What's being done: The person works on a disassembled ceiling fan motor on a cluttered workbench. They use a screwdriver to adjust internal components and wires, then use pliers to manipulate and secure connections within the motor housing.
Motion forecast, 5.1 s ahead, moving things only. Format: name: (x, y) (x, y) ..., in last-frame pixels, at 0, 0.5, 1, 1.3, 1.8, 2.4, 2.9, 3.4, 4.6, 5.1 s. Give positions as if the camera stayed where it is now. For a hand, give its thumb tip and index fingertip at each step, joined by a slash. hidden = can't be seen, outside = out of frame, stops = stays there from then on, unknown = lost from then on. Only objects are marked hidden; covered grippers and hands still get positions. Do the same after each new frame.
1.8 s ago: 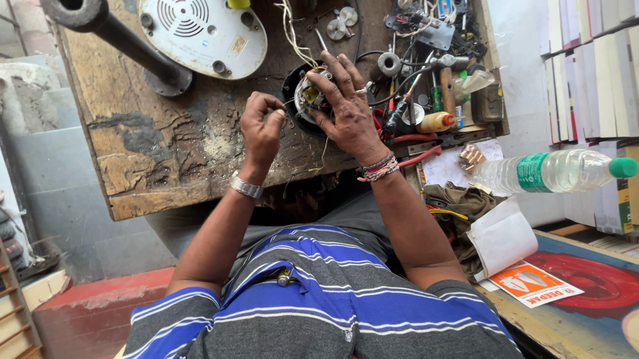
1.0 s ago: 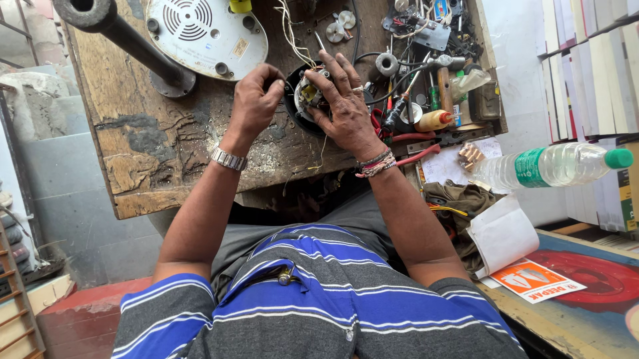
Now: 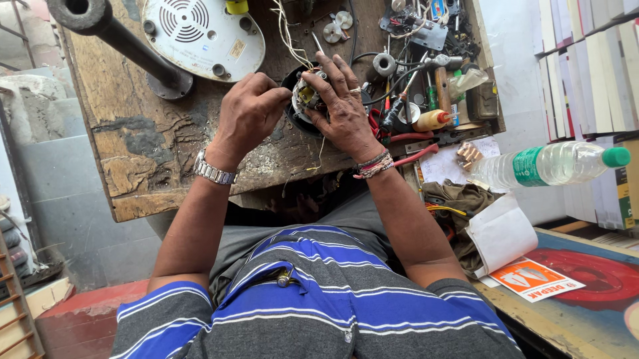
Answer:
left hand: (288, 100)/(286, 95) (291, 106)/(290, 94) (286, 93)/(285, 110) (282, 99)/(289, 91) (290, 103)/(287, 97) (285, 107)/(284, 110) (292, 95)/(289, 91) (281, 93)/(280, 89) (293, 93)/(291, 92) (284, 105)/(286, 109)

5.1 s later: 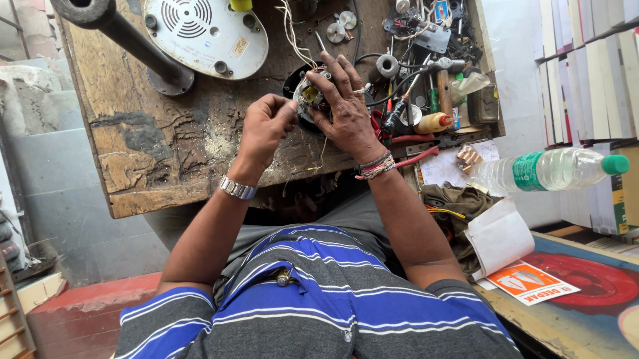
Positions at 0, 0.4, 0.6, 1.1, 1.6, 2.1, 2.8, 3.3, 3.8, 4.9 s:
left hand: (293, 103)/(295, 107) (297, 100)/(298, 103) (295, 81)/(291, 80) (293, 83)/(294, 88) (285, 70)/(276, 71) (288, 95)/(288, 96) (289, 82)/(285, 87) (262, 80)/(262, 78) (295, 109)/(295, 106) (293, 105)/(294, 98)

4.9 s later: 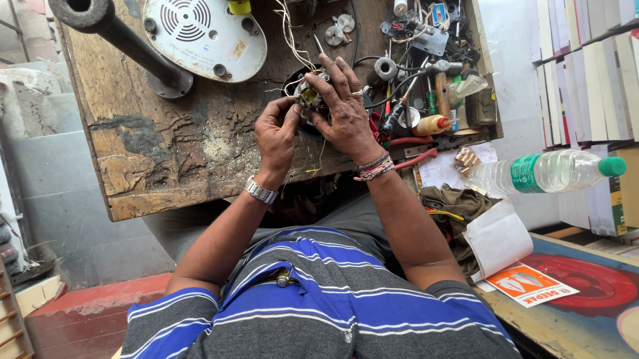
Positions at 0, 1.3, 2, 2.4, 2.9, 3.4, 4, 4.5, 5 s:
left hand: (298, 107)/(299, 100) (294, 96)/(297, 82) (291, 95)/(294, 93) (292, 104)/(295, 104) (290, 109)/(293, 104) (293, 96)/(296, 86) (285, 97)/(286, 88) (291, 91)/(294, 90) (290, 102)/(292, 98)
right hand: (309, 114)/(307, 76) (308, 114)/(306, 75) (307, 114)/(306, 76) (306, 115)/(306, 77) (306, 113)/(306, 76) (301, 90)/(297, 74) (303, 84)/(306, 77) (306, 98)/(307, 91) (293, 98)/(289, 90)

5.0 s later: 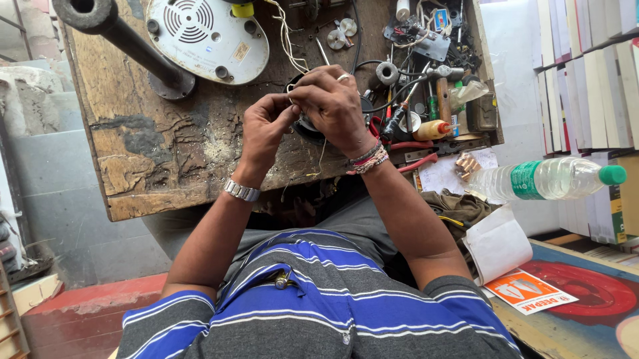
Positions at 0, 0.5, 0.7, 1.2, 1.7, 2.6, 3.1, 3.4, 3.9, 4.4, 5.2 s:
left hand: (294, 107)/(296, 102) (289, 103)/(293, 98) (288, 104)/(293, 100) (286, 110)/(290, 109) (292, 109)/(293, 105) (291, 104)/(292, 100) (287, 105)/(289, 100) (292, 109)/(286, 100) (288, 101)/(287, 97) (278, 121)/(278, 125) (263, 105)/(267, 106)
right hand: (296, 103)/(292, 95) (295, 101)/(295, 92) (299, 97)/(300, 89) (297, 98)/(299, 91) (298, 105)/(298, 97) (297, 106)/(292, 94) (294, 99)/(296, 91) (295, 107)/(294, 99) (294, 107)/(296, 101) (294, 98)/(296, 93) (295, 120)/(292, 106)

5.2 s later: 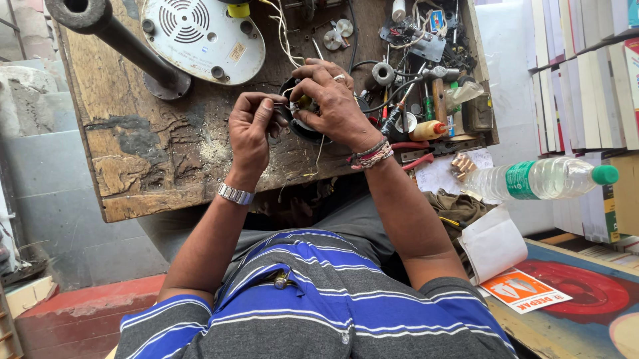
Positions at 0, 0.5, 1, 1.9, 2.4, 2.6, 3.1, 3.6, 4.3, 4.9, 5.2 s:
left hand: (267, 100)/(271, 101) (275, 110)/(277, 113) (255, 109)/(257, 105) (293, 119)/(294, 115) (291, 114)/(290, 109) (295, 111)/(293, 110) (283, 105)/(280, 105) (276, 108)/(272, 103) (294, 114)/(293, 104) (288, 110)/(283, 98) (281, 113)/(277, 107)
right hand: (299, 115)/(295, 101) (298, 113)/(297, 92) (300, 117)/(294, 93) (300, 120)/(292, 91) (300, 117)/(292, 91) (302, 114)/(291, 89) (301, 115)/(290, 89) (298, 117)/(288, 89) (298, 117)/(291, 89) (299, 115)/(289, 90) (297, 117)/(284, 93)

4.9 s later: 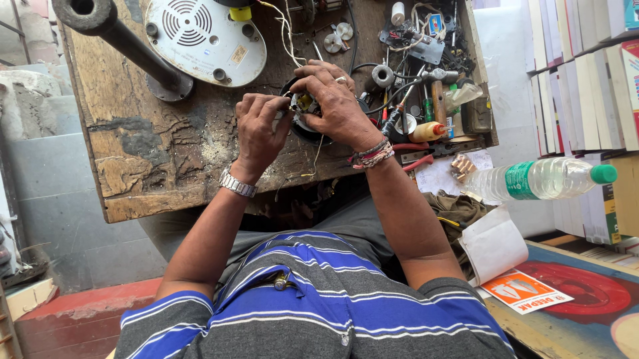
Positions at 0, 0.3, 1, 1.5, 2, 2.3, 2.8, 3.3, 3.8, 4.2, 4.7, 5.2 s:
left hand: (292, 111)/(287, 100) (286, 114)/(282, 108) (291, 109)/(287, 103) (295, 114)/(290, 102) (294, 115)/(290, 106) (291, 108)/(290, 107) (291, 104)/(294, 108) (290, 103)/(294, 104) (295, 108)/(289, 97) (291, 103)/(288, 101) (290, 89)/(288, 90) (296, 115)/(278, 103)
right hand: (303, 116)/(293, 92) (301, 119)/(289, 94) (303, 114)/(301, 108) (304, 103)/(307, 99) (303, 107)/(305, 103) (304, 110)/(306, 107) (302, 107)/(305, 104) (299, 106)/(301, 103) (297, 105)/(300, 100) (294, 103)/(294, 89) (302, 110)/(298, 91) (312, 91)/(305, 58)

